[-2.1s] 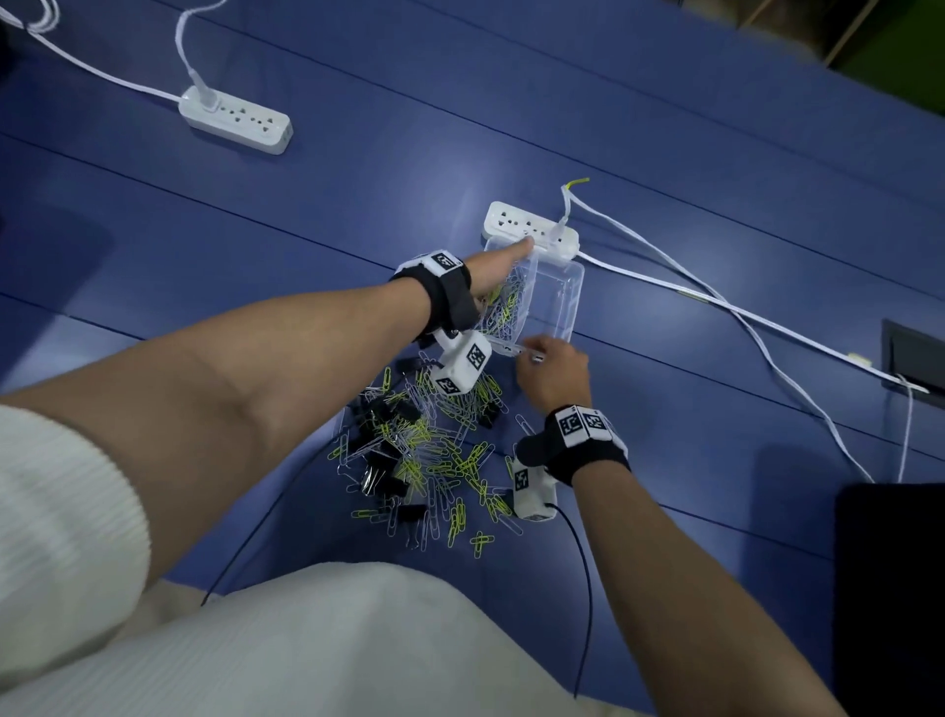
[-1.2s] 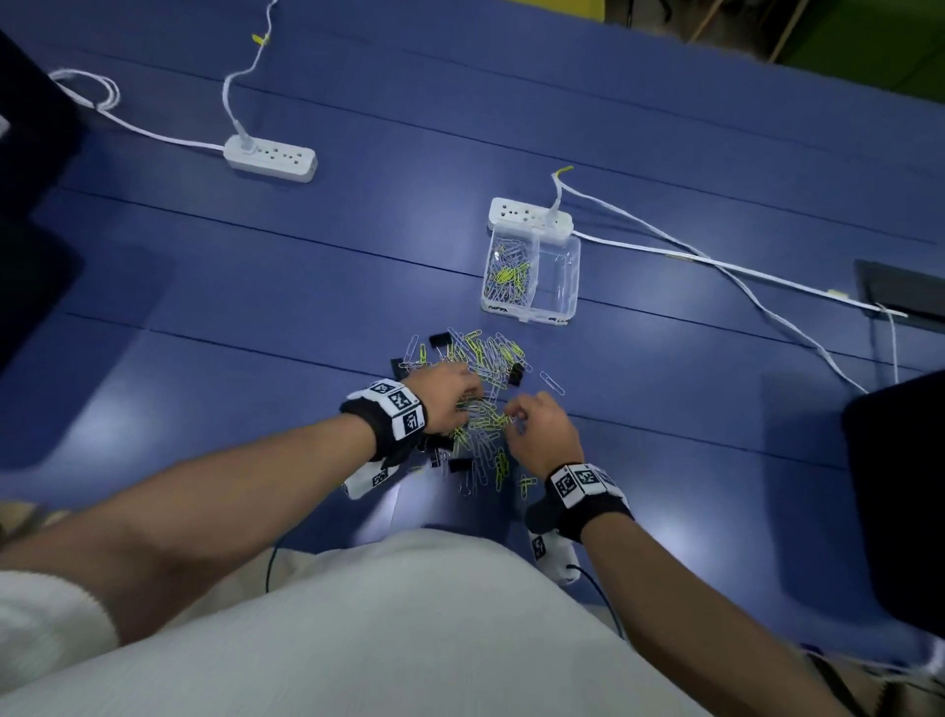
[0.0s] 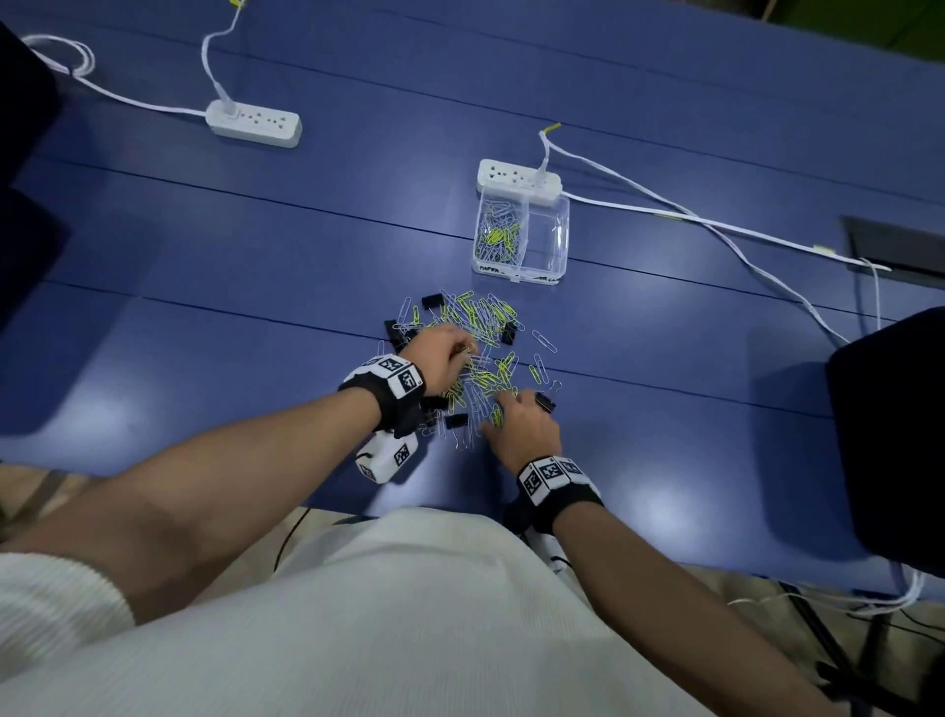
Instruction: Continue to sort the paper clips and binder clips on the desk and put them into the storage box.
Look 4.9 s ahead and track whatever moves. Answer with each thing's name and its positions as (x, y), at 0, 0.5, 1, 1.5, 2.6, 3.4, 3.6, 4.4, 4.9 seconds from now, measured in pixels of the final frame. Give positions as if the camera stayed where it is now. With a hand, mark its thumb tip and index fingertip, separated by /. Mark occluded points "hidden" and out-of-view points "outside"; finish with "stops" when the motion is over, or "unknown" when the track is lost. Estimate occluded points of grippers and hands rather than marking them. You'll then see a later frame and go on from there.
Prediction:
black binder clip: (545, 402) (545, 402) (545, 402) (545, 402) (545, 402) (545, 402) (545, 402) (622, 392) (618, 397)
black binder clip: (456, 421) (456, 421) (456, 421) (456, 421) (470, 421) (471, 415) (475, 409) (588, 392) (589, 390)
left hand: (466, 349)/(472, 346) (442, 319)/(453, 310) (419, 333)/(443, 321) (412, 327)/(414, 351) (438, 398)/(448, 387) (451, 418)/(459, 400) (449, 413)/(448, 406) (406, 354)/(397, 343) (433, 380)/(436, 355)
right hand: (487, 424)/(499, 400) (483, 410)/(489, 390) (501, 397)/(500, 383) (510, 362)/(506, 361) (467, 429)/(467, 415) (477, 426)/(474, 409) (485, 418)/(477, 410) (582, 397)/(597, 398) (503, 395)/(510, 373)

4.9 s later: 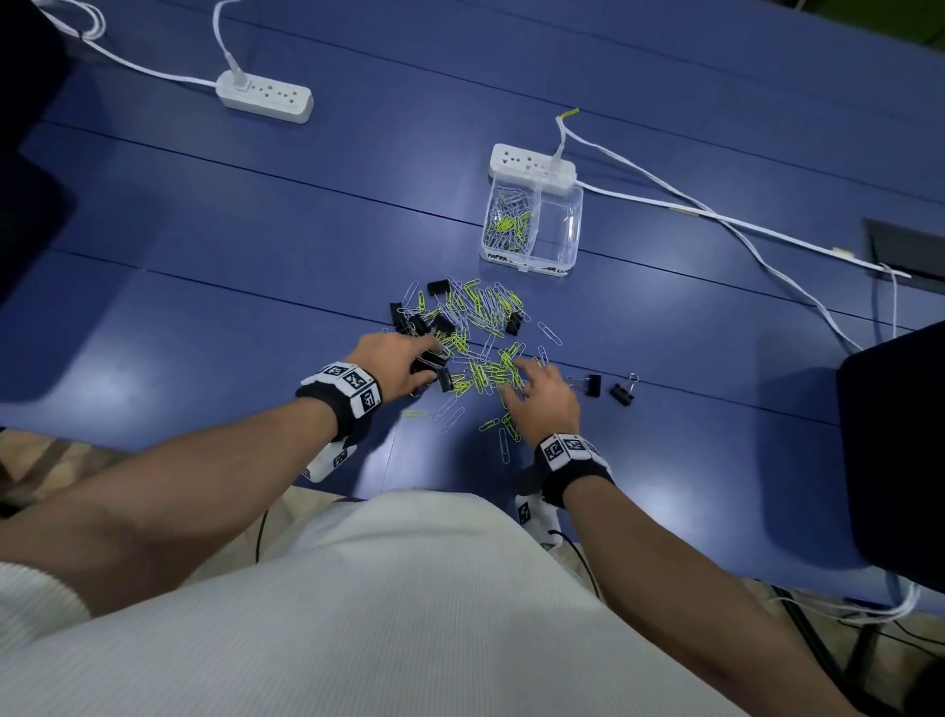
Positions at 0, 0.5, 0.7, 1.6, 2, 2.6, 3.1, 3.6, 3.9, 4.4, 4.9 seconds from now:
black binder clip: hidden (407, 380) (393, 365) (349, 340) (329, 329) stops
bunch of yellow and silver paper clips: hidden hidden hidden hidden hidden hidden (438, 369) (436, 352) (446, 350) hidden hidden
bunch of yellow and silver paper clips: hidden hidden hidden hidden hidden hidden (512, 399) (544, 391) (549, 392) hidden hidden
left hand: (435, 367)/(439, 342) (418, 392)/(424, 357) (413, 369)/(412, 358) (392, 350)/(385, 344) (453, 434)/(438, 389) (449, 393)/(440, 380) (442, 370)/(437, 372) (435, 337)/(450, 346) (457, 329)/(437, 358) (484, 388)/(488, 357) (480, 381)/(476, 370)
right hand: (505, 385)/(513, 364) (440, 386)/(445, 363) (437, 386)/(449, 367) (414, 382)/(416, 373) (488, 430)/(529, 409) (509, 410)/(513, 405) (508, 403)/(509, 400) (544, 376)/(533, 367) (543, 376)/(545, 386) (527, 385)/(530, 379) (509, 381)/(513, 378)

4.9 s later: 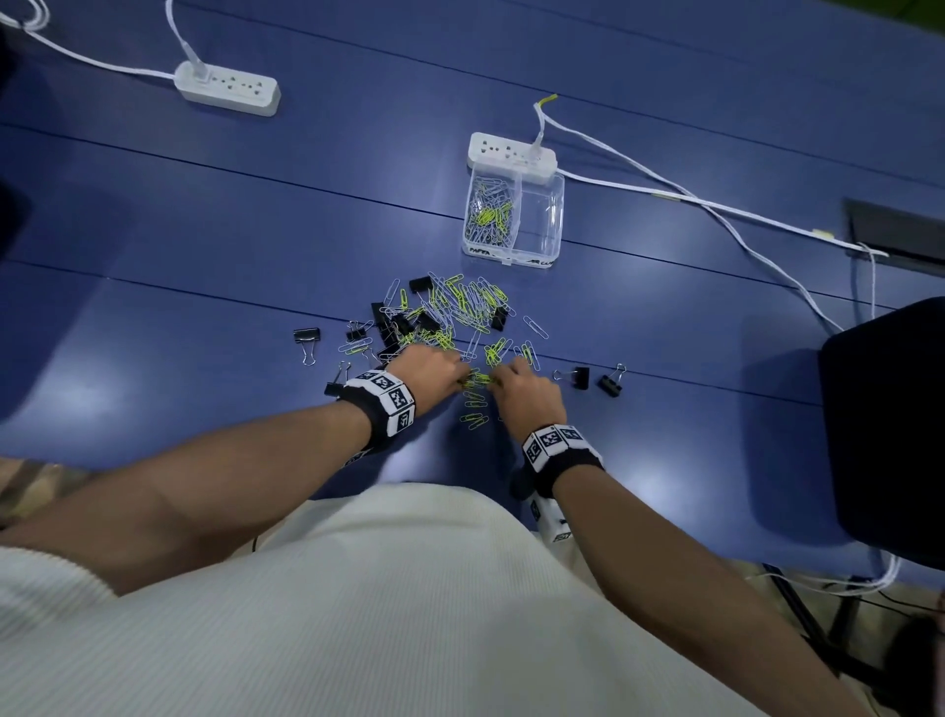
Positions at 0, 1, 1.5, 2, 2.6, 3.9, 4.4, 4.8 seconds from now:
bunch of yellow and silver paper clips: hidden (431, 344) (425, 348) (409, 350) (406, 324) (481, 193) (494, 209) (494, 209)
bunch of yellow and silver paper clips: hidden (540, 377) (524, 382) hidden hidden (513, 200) hidden hidden
left hand: (467, 380)/(463, 368) (453, 343)/(438, 346) (424, 334)/(443, 333) (411, 329)/(416, 329) (411, 301)/(415, 302) (483, 174)/(487, 176) (504, 138)/(500, 178) (480, 218)/(480, 238)
right hand: (496, 378)/(500, 374) (538, 364)/(533, 370) (519, 363)/(506, 372) (489, 382)/(499, 377) (517, 340)/(515, 355) (534, 162)/(507, 186) (526, 249)/(519, 228) (513, 321)/(503, 310)

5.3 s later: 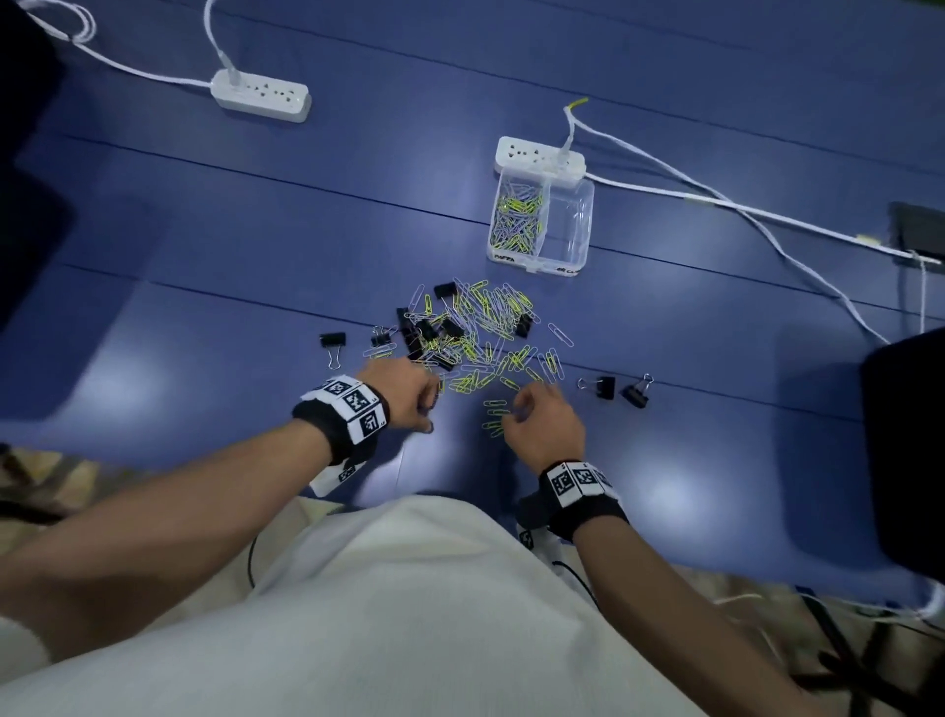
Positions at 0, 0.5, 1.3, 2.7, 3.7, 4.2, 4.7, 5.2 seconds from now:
bunch of yellow and silver paper clips: hidden hidden (478, 365) (464, 350) (460, 355) (446, 348) hidden hidden
bunch of yellow and silver paper clips: hidden hidden (549, 404) (556, 392) (548, 382) hidden hidden hidden
left hand: (430, 425)/(421, 405) (425, 424)/(426, 417) (481, 359)/(475, 374) (464, 335)/(457, 346) (468, 339)/(469, 361) (461, 326)/(451, 355) (436, 345)/(454, 365) (463, 395)/(475, 366)
right hand: (513, 418)/(516, 409) (504, 425)/(486, 415) (554, 409)/(556, 415) (555, 379)/(554, 388) (548, 367)/(541, 373) (554, 362)/(530, 362) (504, 358)/(535, 340) (530, 366)/(525, 363)

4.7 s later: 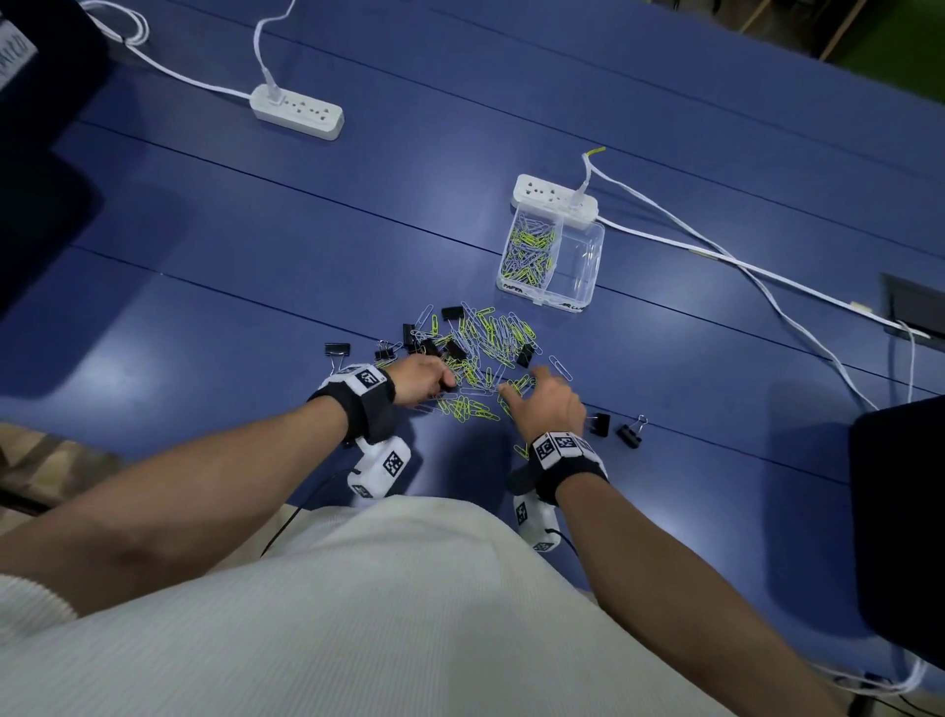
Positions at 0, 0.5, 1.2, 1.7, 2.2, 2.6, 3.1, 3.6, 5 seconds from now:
bunch of yellow and silver paper clips: hidden hidden hidden (464, 372) (477, 321) (500, 255) (537, 234) (528, 253) (528, 253)
bunch of yellow and silver paper clips: hidden hidden hidden (559, 400) (566, 352) (567, 290) (563, 258) hidden hidden
left hand: (439, 364)/(454, 386) (460, 417)/(474, 390) (460, 402)/(457, 399) (471, 370)/(463, 373) (490, 320)/(479, 322) (507, 256)/(499, 257) (524, 243)/(516, 246) (546, 207)/(544, 227) (468, 285)/(465, 296)
right hand: (504, 384)/(535, 369) (528, 395)/(524, 391) (542, 382)/(534, 377) (562, 396)/(562, 392) (556, 311)/(569, 342) (564, 248)/(560, 271) (609, 204)/(551, 246) (600, 197)/(554, 228) (502, 345)/(502, 331)

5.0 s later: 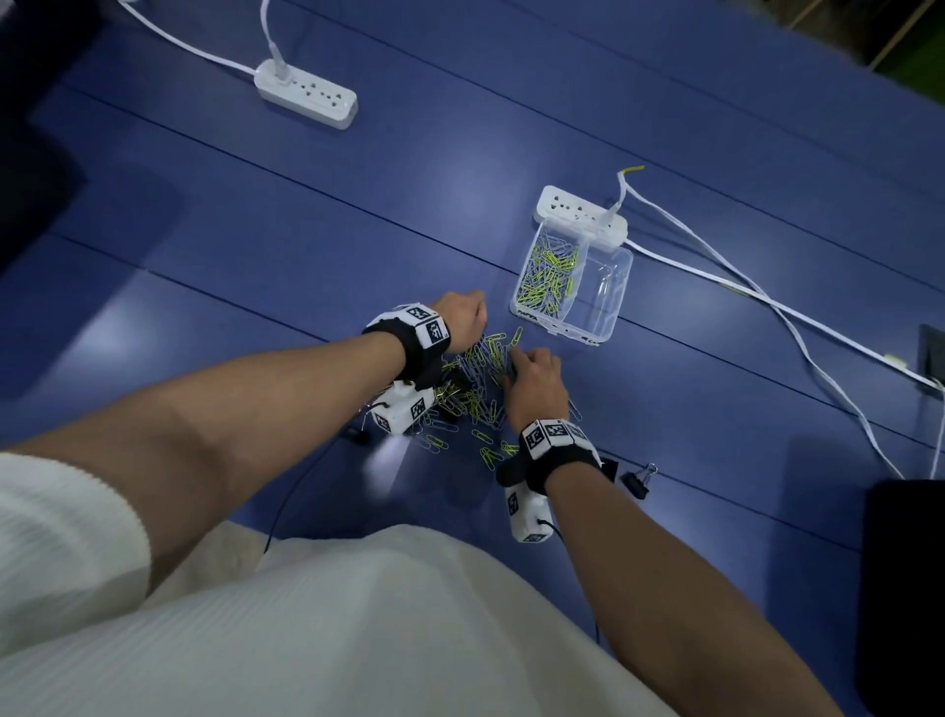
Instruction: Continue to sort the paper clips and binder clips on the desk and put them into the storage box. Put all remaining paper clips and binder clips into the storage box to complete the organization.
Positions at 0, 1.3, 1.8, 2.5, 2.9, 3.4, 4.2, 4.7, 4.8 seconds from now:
bunch of silver paper clips: hidden (565, 389) (567, 396) (578, 339) (570, 299) (549, 281) stops
bunch of yellow and silver paper clips: hidden (494, 367) (495, 361) (503, 307) (539, 265) (555, 261) hidden hidden hidden
left hand: (479, 309)/(475, 320) (496, 372)/(488, 363) (492, 351)/(476, 363) (504, 292)/(507, 305) (529, 254)/(535, 266) (559, 243)/(562, 271) (436, 436)/(442, 427) (432, 448)/(438, 438) (432, 450)/(437, 441)
right hand: (511, 378)/(511, 360) (570, 353)/(562, 381) (565, 383)/(553, 376) (594, 300)/(567, 316) (612, 256)/(569, 280) (603, 265)/(569, 280) (549, 455)/(554, 461) (523, 492)/(534, 482) (533, 489)/(536, 494)

